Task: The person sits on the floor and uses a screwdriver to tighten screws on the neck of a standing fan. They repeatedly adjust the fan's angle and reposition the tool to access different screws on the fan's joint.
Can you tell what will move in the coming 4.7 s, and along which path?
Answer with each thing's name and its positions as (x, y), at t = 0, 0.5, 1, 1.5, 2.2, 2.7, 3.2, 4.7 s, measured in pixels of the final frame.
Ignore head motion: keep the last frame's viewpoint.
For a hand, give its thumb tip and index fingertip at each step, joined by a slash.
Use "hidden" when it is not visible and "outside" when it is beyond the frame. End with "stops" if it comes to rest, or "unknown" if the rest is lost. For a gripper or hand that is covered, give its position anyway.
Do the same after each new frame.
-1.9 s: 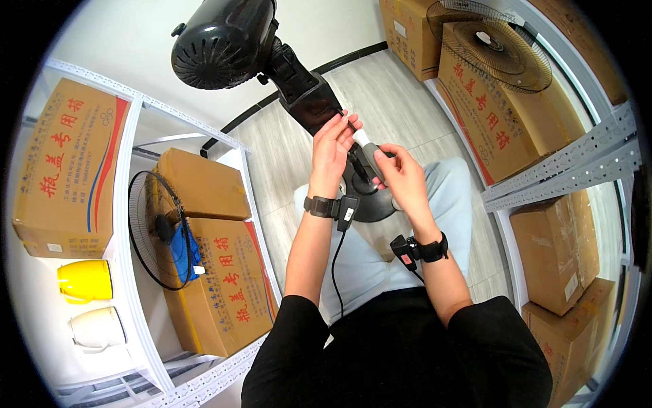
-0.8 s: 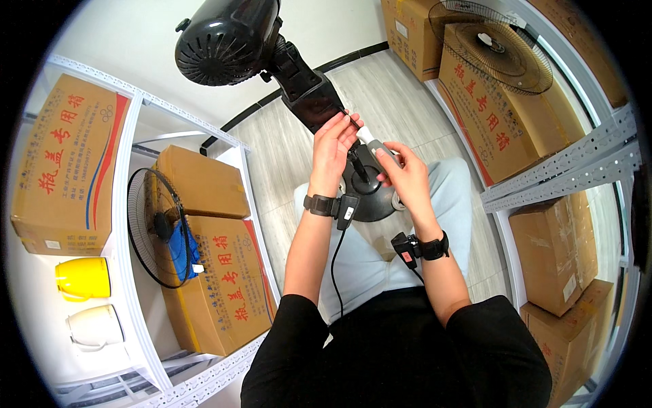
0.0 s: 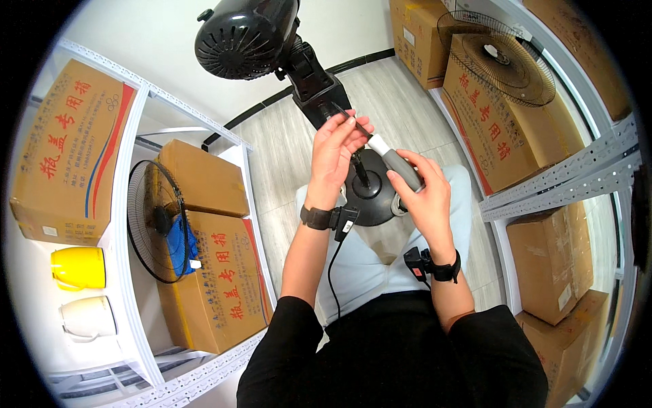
grey and white screwdriver: (383, 151) (350, 136) (343, 134) (346, 135) (366, 124) (366, 122) (358, 128) (362, 115)
left hand: (349, 121)/(354, 114) (318, 107)/(326, 97) (314, 101)/(322, 94) (318, 105)/(324, 97) (336, 95)/(344, 87) (335, 93)/(343, 86) (330, 94)/(340, 85) (331, 88)/(317, 76)
right hand: (394, 175)/(402, 153) (365, 169)/(369, 140) (350, 162)/(360, 136) (354, 169)/(365, 141) (380, 159)/(383, 133) (378, 153)/(382, 130) (372, 164)/(363, 142) (375, 146)/(374, 125)

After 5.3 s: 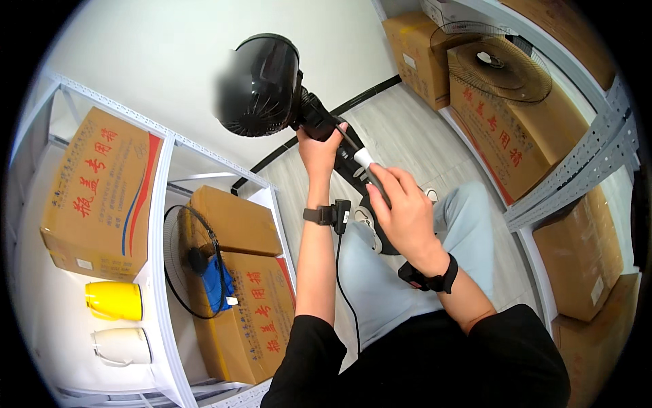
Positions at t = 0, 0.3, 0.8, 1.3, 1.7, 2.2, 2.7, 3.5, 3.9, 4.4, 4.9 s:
grey and white screwdriver: (366, 161) (369, 158) (367, 157) (370, 156) (370, 156) (368, 151) (365, 133) (410, 183) (398, 209) (387, 207) (386, 208)
left hand: (345, 124)/(318, 120) (343, 125)/(315, 121) (344, 124)/(315, 121) (345, 124)/(317, 119) (345, 124)/(316, 120) (342, 122)/(315, 120) (335, 114)/(308, 115) (356, 181)/(330, 175) (364, 193)/(359, 188) stops
right hand: (374, 188)/(378, 167) (379, 184)/(379, 164) (376, 180)/(379, 159) (383, 176)/(391, 154) (379, 175)/(390, 154) (376, 172)/(382, 151) (375, 149)/(379, 130) (415, 190)/(413, 188) (403, 213)/(403, 212) (390, 213)/(392, 209) (386, 218)/(392, 205)

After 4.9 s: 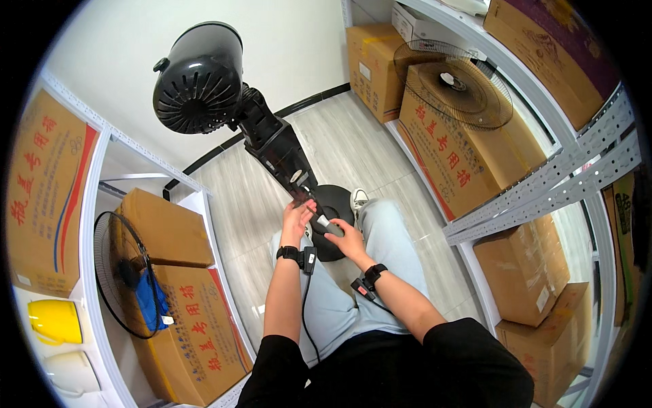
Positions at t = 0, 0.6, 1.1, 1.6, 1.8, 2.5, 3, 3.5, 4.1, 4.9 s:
right hand: (325, 234)/(332, 220) (340, 224)/(331, 237) (336, 225)/(335, 231) (338, 226)/(336, 229) (339, 224)/(334, 231) (338, 225)/(332, 227) stops

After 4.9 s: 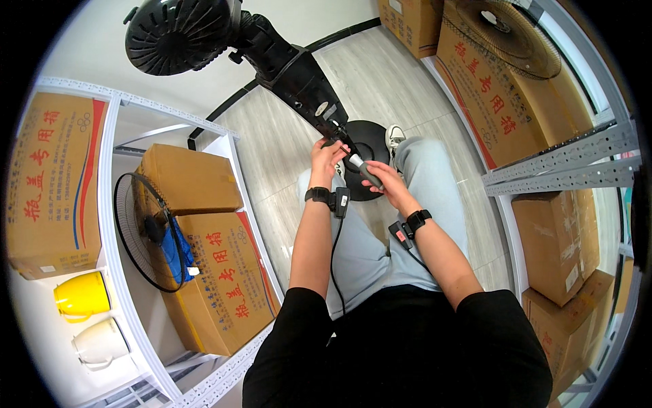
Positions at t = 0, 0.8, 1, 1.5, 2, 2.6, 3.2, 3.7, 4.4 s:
grey and white screwdriver: (359, 162) (373, 165) (379, 157) (379, 146) stops
left hand: (339, 141)/(332, 137) (333, 141)/(335, 136) (331, 141)/(333, 138) (350, 129)/(354, 128) (354, 124)/(359, 124) (353, 124)/(360, 124) (359, 125)/(359, 128) stops
right hand: (370, 166)/(365, 163) (383, 173)/(381, 165) (387, 166)/(387, 159) (386, 154)/(385, 147) (385, 148)/(380, 145) (381, 154)/(383, 141) (390, 143)/(386, 147) stops

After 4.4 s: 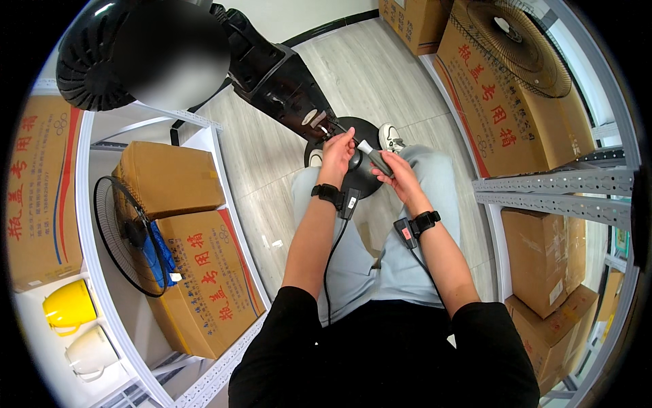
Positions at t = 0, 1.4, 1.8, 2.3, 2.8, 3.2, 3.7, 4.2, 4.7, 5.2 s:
grey and white screwdriver: (368, 149) (370, 149) (369, 150) (367, 152) (378, 165) (369, 172) (355, 165) (349, 160) stops
left hand: (350, 128)/(351, 131) (351, 127)/(353, 131) (348, 126)/(352, 130) (346, 131)/(350, 129) (338, 129)/(346, 130) (322, 144)/(329, 141) (315, 138)/(324, 133) (318, 134)/(329, 130) (318, 133)/(329, 133) (321, 134)/(331, 139)
right hand: (387, 153)/(377, 153) (388, 152)/(378, 149) (386, 153)/(377, 150) (381, 156)/(373, 154) (388, 171)/(384, 165) (382, 182)/(377, 171) (366, 175)/(365, 163) (367, 165)/(357, 158) (365, 167)/(350, 172) (377, 167)/(364, 174)

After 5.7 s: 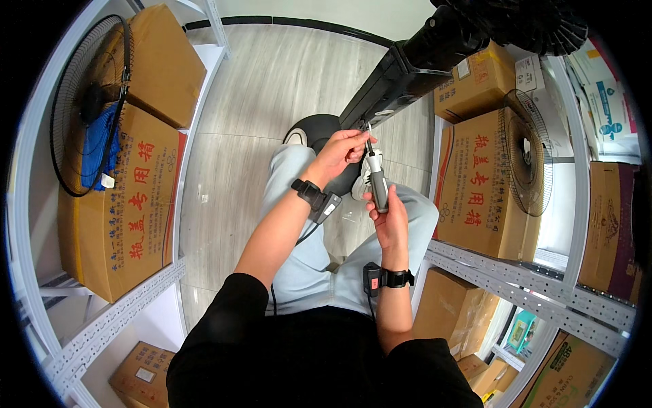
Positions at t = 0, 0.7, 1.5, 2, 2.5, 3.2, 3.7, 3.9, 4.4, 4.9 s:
right hand: (387, 189)/(378, 183) (396, 186)/(382, 180) (394, 185)/(382, 179) (391, 184)/(381, 176) (394, 184)/(384, 174) (397, 182)/(387, 171) (395, 182)/(383, 171) (395, 183)/(381, 173) stops

